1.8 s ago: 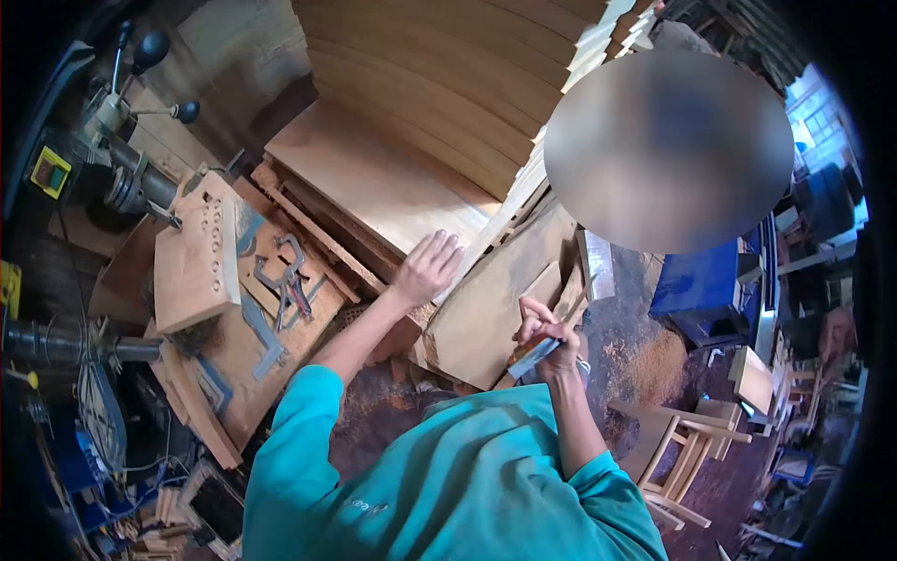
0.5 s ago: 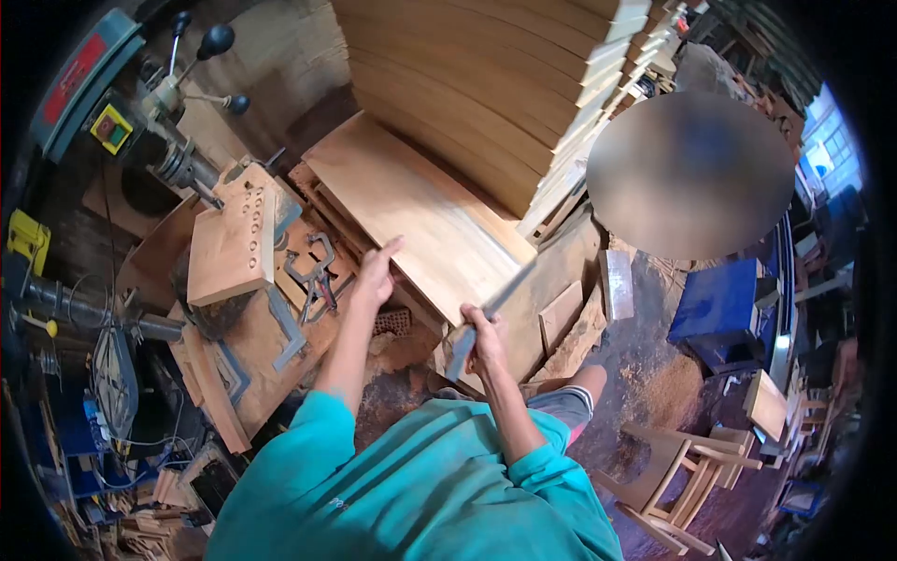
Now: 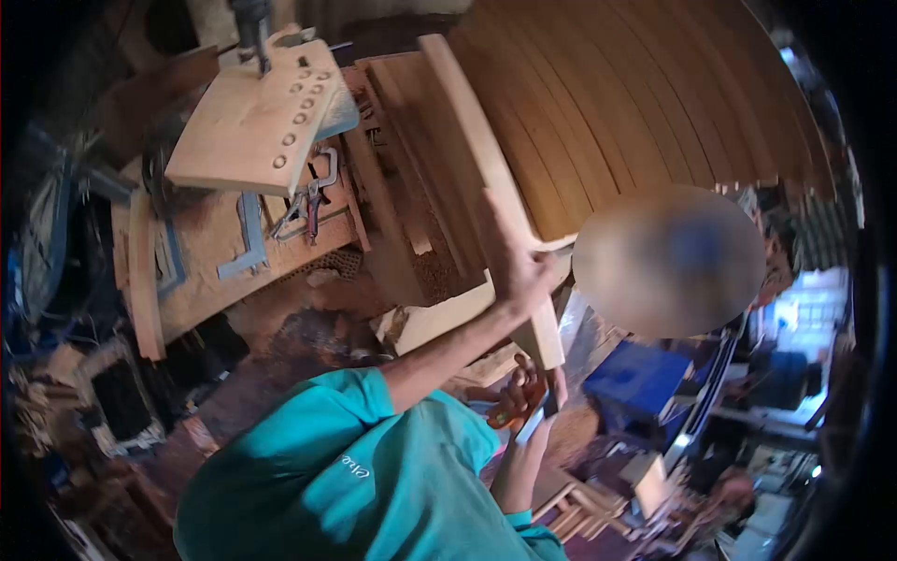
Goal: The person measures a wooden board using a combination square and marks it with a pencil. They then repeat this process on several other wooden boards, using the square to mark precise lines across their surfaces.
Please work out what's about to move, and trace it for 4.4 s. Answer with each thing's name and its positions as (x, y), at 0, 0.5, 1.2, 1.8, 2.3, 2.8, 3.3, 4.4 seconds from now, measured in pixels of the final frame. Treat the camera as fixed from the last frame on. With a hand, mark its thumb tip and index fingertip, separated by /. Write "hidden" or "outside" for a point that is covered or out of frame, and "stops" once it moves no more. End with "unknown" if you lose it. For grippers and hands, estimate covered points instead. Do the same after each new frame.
light wooden board: (498, 189) (523, 184) (517, 214) (450, 231) (436, 243) (443, 234) (510, 237) (480, 230)
orange combination square with steel ruler: (535, 407) (573, 352) (590, 339) (531, 410) (511, 417) (533, 406) (572, 359) (588, 374)
left hand: (546, 249)/(489, 190) (579, 234)/(544, 183) (526, 286)/(525, 282) (511, 273)/(532, 275) (507, 275)/(525, 279) (492, 287)/(513, 291) (501, 311)/(497, 307) (480, 318)/(476, 303)
right hand: (557, 362)/(526, 352) (571, 327)/(583, 319) (593, 313)/(595, 317) (482, 374)/(503, 359) (466, 378)/(484, 363) (494, 369)/(522, 356) (598, 331)/(592, 333) (541, 400)/(539, 404)

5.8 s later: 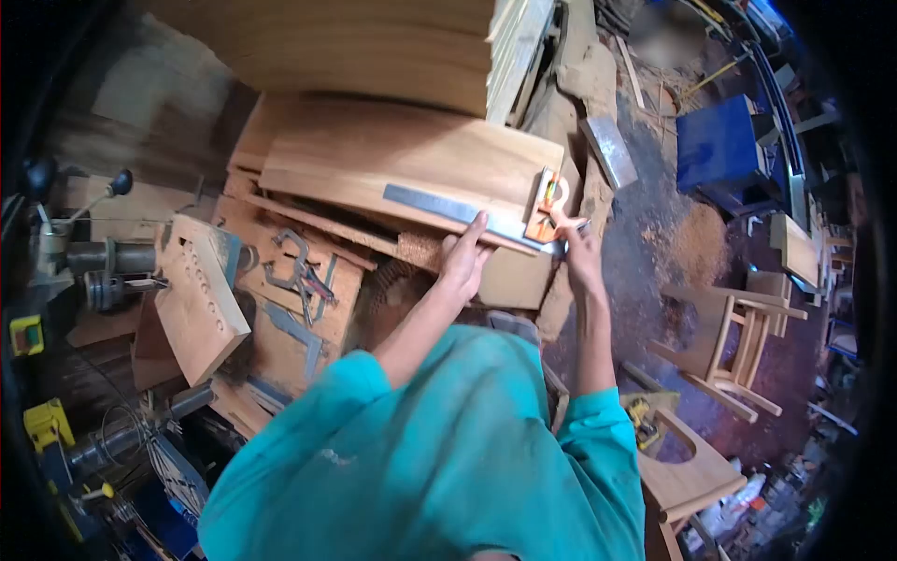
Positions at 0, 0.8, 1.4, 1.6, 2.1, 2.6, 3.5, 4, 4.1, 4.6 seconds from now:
orange combination square with steel ruler: (516, 229) (533, 234) (529, 229) (513, 250) (506, 263) (500, 266) (503, 265) (486, 260) (490, 261) (503, 261)
pale wooden pencil: hidden hidden hidden hidden hidden hidden (646, 212) (482, 206) (477, 207) (579, 265)
left hand: (482, 212)/(485, 213) (487, 216)/(481, 218) (483, 213)/(485, 214) (469, 226)/(468, 225) (472, 246)/(467, 237) stops
right hand: (564, 220)/(561, 221) (581, 226)/(581, 229) (567, 236)/(569, 235) (566, 251)/(559, 253) (548, 269)/(544, 258) (839, 368)/(851, 342) (628, 217)/(627, 212) (450, 188)/(438, 182) (436, 178)/(429, 172) (542, 243)/(541, 240)

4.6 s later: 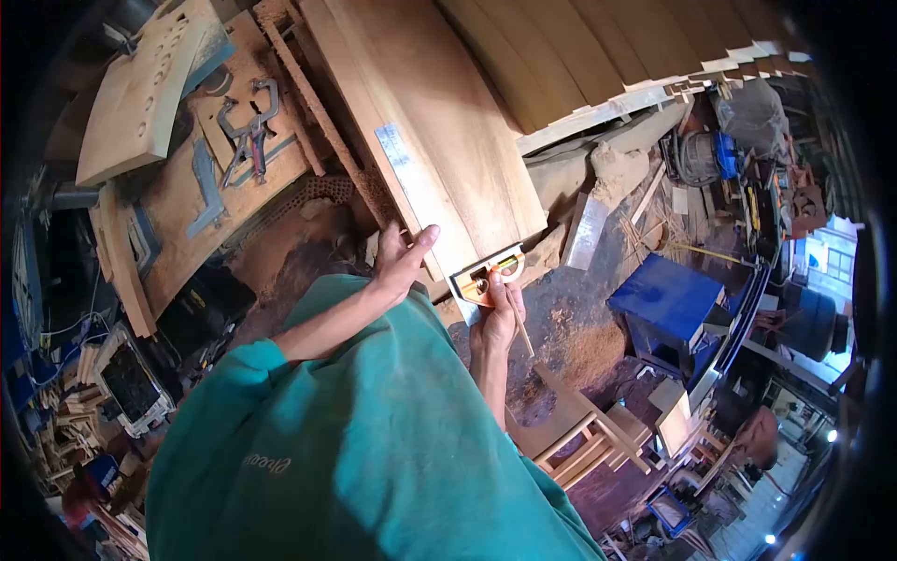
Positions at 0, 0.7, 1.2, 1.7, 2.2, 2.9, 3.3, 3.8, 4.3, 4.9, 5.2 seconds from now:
orange combination square with steel ruler: (451, 259) (452, 259) (447, 259) (450, 258) (449, 259) (448, 257) (445, 256) (446, 259) (446, 247) (436, 227) (435, 227)
pale wooden pencil: (516, 314) (519, 314) (522, 316) (526, 319) (527, 317) (596, 284) (612, 231) (613, 267) (536, 135) (445, 95) (448, 93)
left hand: (435, 227)/(429, 212) (426, 191)/(424, 184) (424, 191)/(420, 184) (424, 190)/(421, 182) (422, 178)/(419, 174) (423, 175)/(419, 170) (421, 175)/(419, 166) (429, 176)/(431, 173) (423, 178)/(422, 166) (424, 178)/(414, 157) (425, 177)/(413, 158)
right hand: (498, 272)/(498, 267) (500, 272)/(502, 265) (509, 275)/(504, 270) (508, 267)/(502, 264) (522, 269)/(515, 264) (586, 233)/(592, 210) (573, 192)/(572, 183) (579, 216)/(579, 207) (469, 112)/(466, 112) (390, 109)/(399, 110) (393, 109)/(401, 110)

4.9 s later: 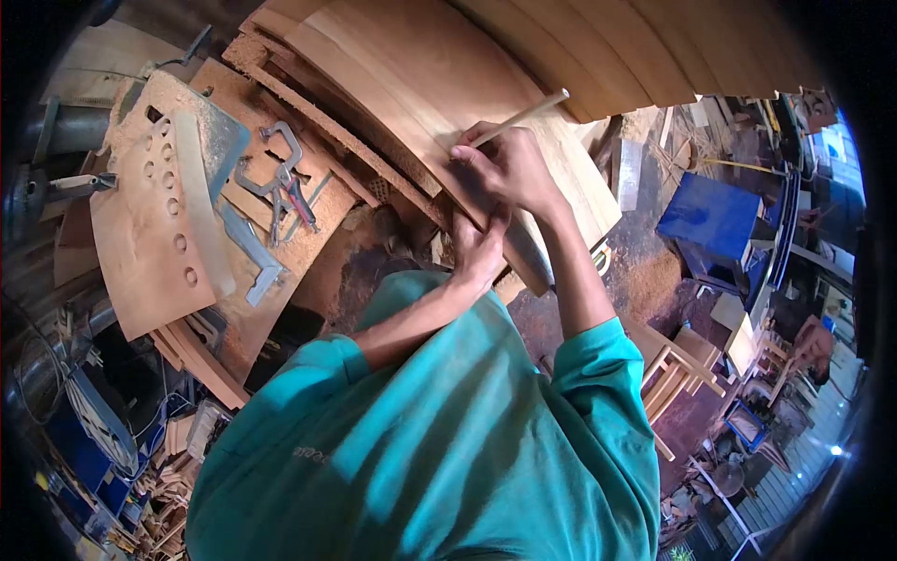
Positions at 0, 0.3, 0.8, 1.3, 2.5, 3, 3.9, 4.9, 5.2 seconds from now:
orange combination square with steel ruler: (530, 250) (530, 251) (525, 248) (544, 265) (597, 232) (585, 219) (604, 222) (604, 216) (613, 220)
pale wooden pencil: (513, 119) (515, 115) (517, 117) (633, 292) (646, 240) (653, 239) (659, 251) (670, 245) (668, 286)
left hand: (507, 204)/(484, 179) (509, 204)/(484, 181) (507, 205)/(485, 180) (503, 208)/(489, 193) (616, 233)/(615, 219) (617, 292)/(605, 278) (606, 218)/(584, 144) (609, 213)/(574, 140) (610, 212)/(572, 138)
right hand: (460, 147)/(466, 142) (461, 144)/(467, 141) (466, 142)/(469, 142) (645, 246)/(644, 243) (633, 210)/(622, 216) (635, 205)/(626, 215) (645, 211)/(633, 216) (655, 210)/(641, 213) (679, 248)/(667, 235)

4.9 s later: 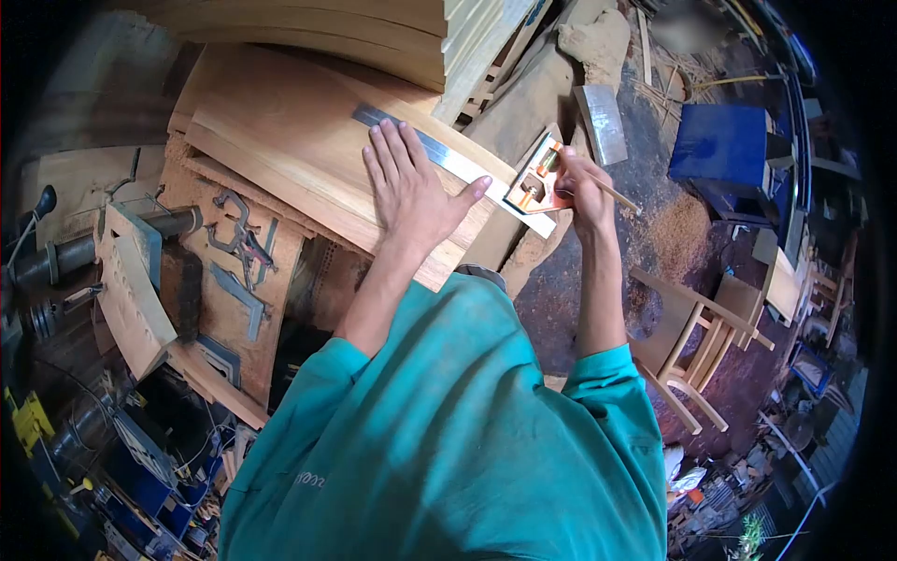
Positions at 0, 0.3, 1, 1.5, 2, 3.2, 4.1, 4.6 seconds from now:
orange combination square with steel ruler: (488, 182) (487, 185) (488, 182) (473, 174) (442, 161) hidden hidden (441, 161)
pale wooden pencil: (605, 188) (619, 241) (604, 228) (568, 204) (399, 86) (395, 69) (381, 55) (393, 58)
right hand: (568, 151)/(556, 161) (618, 188)/(604, 177) (583, 183)/(566, 181) (504, 140)/(505, 130) (352, 99)/(357, 95) (353, 96)/(360, 97) (343, 97)/(353, 97) (350, 90)/(354, 91)

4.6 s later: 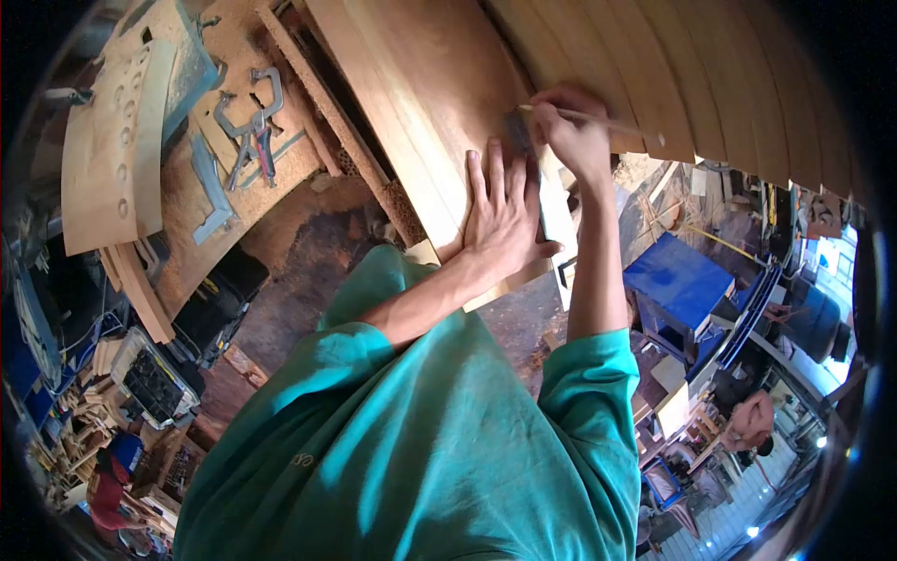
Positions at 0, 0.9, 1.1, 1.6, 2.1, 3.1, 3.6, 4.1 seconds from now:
orange combination square with steel ruler: (552, 217) (564, 306) (549, 349) (544, 481) (531, 522) (546, 467) (547, 465) (520, 481)
pale wooden pencil: (594, 121) (577, 377) (567, 413) (524, 539) (509, 538) (491, 504) (481, 521) (463, 524)
left hand: (560, 246)/(529, 158) (520, 202)/(527, 167) (490, 177)/(496, 153) (512, 463)/(496, 455) (536, 522)/(587, 503) (542, 474)/(546, 452) (567, 451)/(550, 433) (518, 485)/(507, 463)
right hand: (539, 105)/(533, 105) (582, 337)/(571, 328) (571, 384)/(561, 366) (567, 513)/(561, 493) (557, 525)/(552, 515) (525, 490)/(515, 480) (492, 504)/(475, 493) (487, 510)/(462, 503)

